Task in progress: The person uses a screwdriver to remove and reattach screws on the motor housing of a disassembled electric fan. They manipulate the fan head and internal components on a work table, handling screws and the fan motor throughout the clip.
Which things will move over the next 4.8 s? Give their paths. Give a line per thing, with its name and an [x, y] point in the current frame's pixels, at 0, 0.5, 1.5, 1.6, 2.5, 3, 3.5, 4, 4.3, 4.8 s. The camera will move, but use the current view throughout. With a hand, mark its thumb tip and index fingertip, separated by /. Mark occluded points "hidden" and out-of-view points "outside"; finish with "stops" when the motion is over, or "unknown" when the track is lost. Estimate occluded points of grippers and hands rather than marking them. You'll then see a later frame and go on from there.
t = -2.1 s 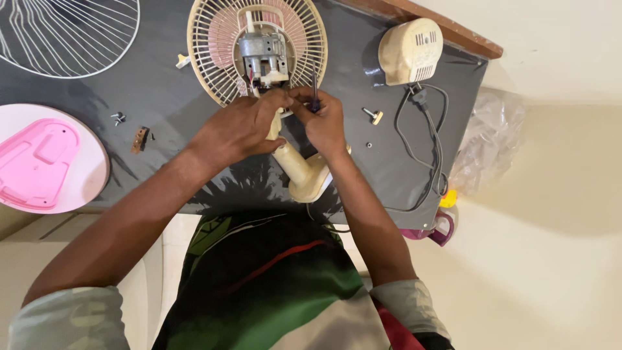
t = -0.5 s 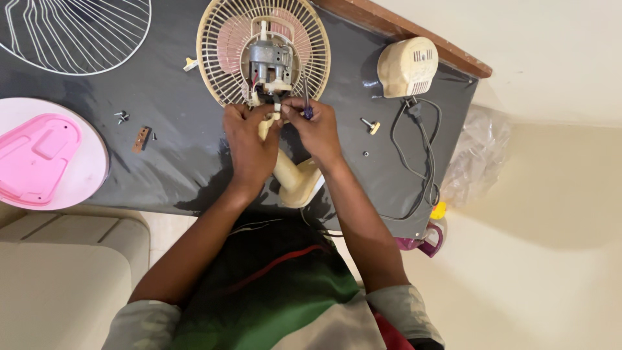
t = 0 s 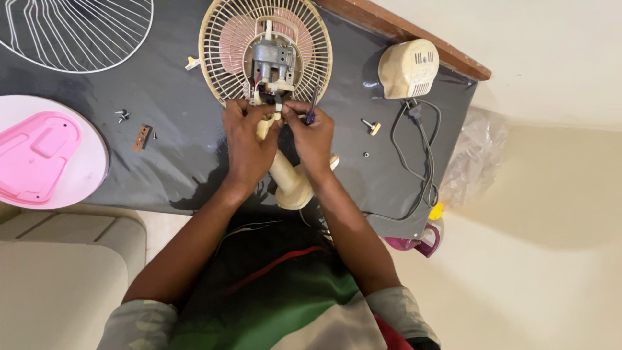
purple-handled screwdriver: [312, 109] [295, 111] [305, 108] [304, 107] [287, 110] [293, 115] [319, 109] [310, 115] [307, 117] [302, 120]
white plastic gear with shaft: [282, 87] [282, 87] [282, 87] [282, 87] [282, 87] [282, 87] [282, 87] [281, 102] [272, 132] [272, 127]
right hand: [286, 107]/[285, 102] [287, 109]/[287, 101] [282, 109]/[279, 104] [282, 109]/[280, 105] [290, 115]/[287, 104] [292, 116]/[293, 106] [303, 99]/[302, 95] [292, 105]/[291, 103] [277, 130]/[280, 129] [283, 120]/[282, 121]

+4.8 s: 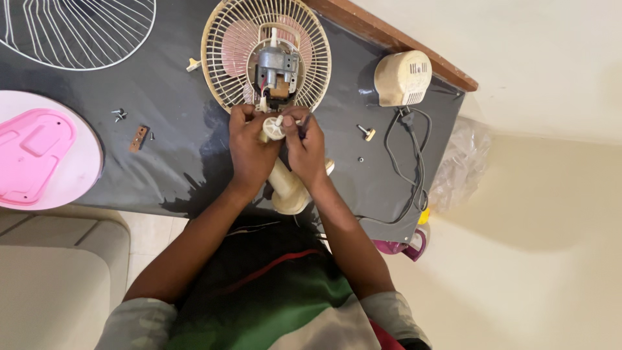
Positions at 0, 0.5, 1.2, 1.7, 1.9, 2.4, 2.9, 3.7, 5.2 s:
purple-handled screwdriver: [304, 121] [307, 107] [341, 107] [314, 111] [315, 113] [312, 117] [307, 115] [309, 116] [288, 130]
white plastic gear with shaft: [274, 127] [270, 129] [256, 141] [256, 132] [259, 126] [264, 116] [265, 107] [274, 92] [271, 96]
left hand: [281, 130]/[277, 115] [278, 132]/[275, 115] [276, 130]/[278, 117] [272, 128]/[273, 111] [275, 124]/[278, 110] [281, 123]/[283, 110] [276, 118]/[273, 99] [276, 108]/[274, 91] [279, 124]/[278, 112]
right hand: [286, 120]/[284, 121] [287, 107]/[284, 113] [319, 108]/[317, 105] [296, 113]/[292, 111] [297, 116]/[292, 112] [296, 123]/[288, 115] [285, 120]/[284, 112] [289, 119]/[289, 113] [296, 134]/[287, 115]

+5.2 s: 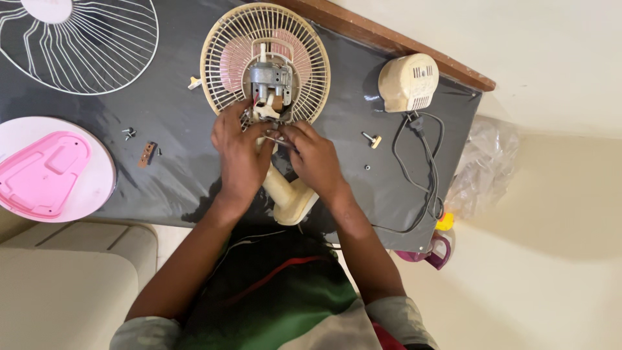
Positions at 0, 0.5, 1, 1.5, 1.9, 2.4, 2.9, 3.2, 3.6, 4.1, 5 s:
purple-handled screwdriver: [283, 143] [291, 138] [313, 121] [300, 125] [292, 126] [292, 126] [292, 122] [282, 127] [287, 120] [289, 118] [327, 118]
white plastic gear with shaft: [266, 110] [266, 114] [263, 121] [261, 124] [261, 122] [260, 125] [265, 126] [260, 128] stops
right hand: [292, 146]/[281, 128] [291, 141]/[282, 127] [285, 125]/[286, 122] [281, 129]/[278, 123] [282, 129]/[278, 122] [281, 129]/[277, 119] [284, 131]/[279, 120] [283, 133]/[278, 124] [281, 130]/[274, 120] [277, 128]/[276, 124] [326, 131]/[325, 116]

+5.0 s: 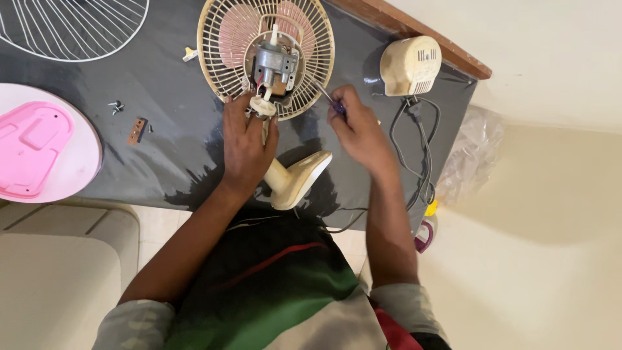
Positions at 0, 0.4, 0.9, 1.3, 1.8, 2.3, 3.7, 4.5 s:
purple-handled screwdriver: [332, 101] [322, 103] [324, 90] [315, 88] [316, 86] [310, 80] stops
right hand: [332, 115]/[331, 99] [330, 107]/[324, 92] [327, 95]/[322, 82] [321, 90]/[316, 79] [323, 92]/[314, 80] [313, 82]/[312, 64] [311, 82]/[321, 64] [314, 86]/[313, 69]

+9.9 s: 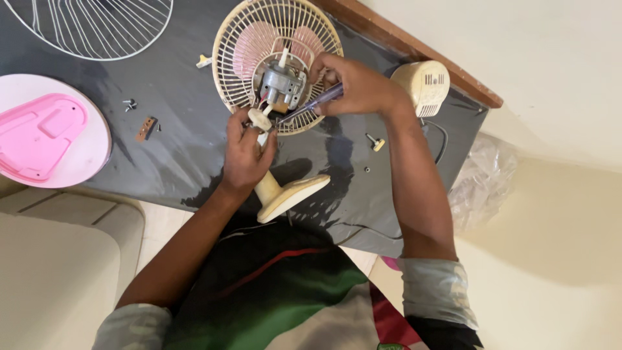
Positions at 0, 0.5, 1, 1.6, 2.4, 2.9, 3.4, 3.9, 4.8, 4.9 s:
purple-handled screwdriver: [311, 103] [307, 104] [303, 107] [304, 104] [305, 109] stops
right hand: [317, 108]/[316, 91] [316, 109]/[312, 91] [310, 112]/[311, 91] [311, 108]/[303, 96] [310, 118]/[308, 101] [309, 112]/[314, 105] [314, 120]/[312, 107] [309, 117]/[313, 112] [315, 117]/[310, 102] [318, 123]/[311, 102]

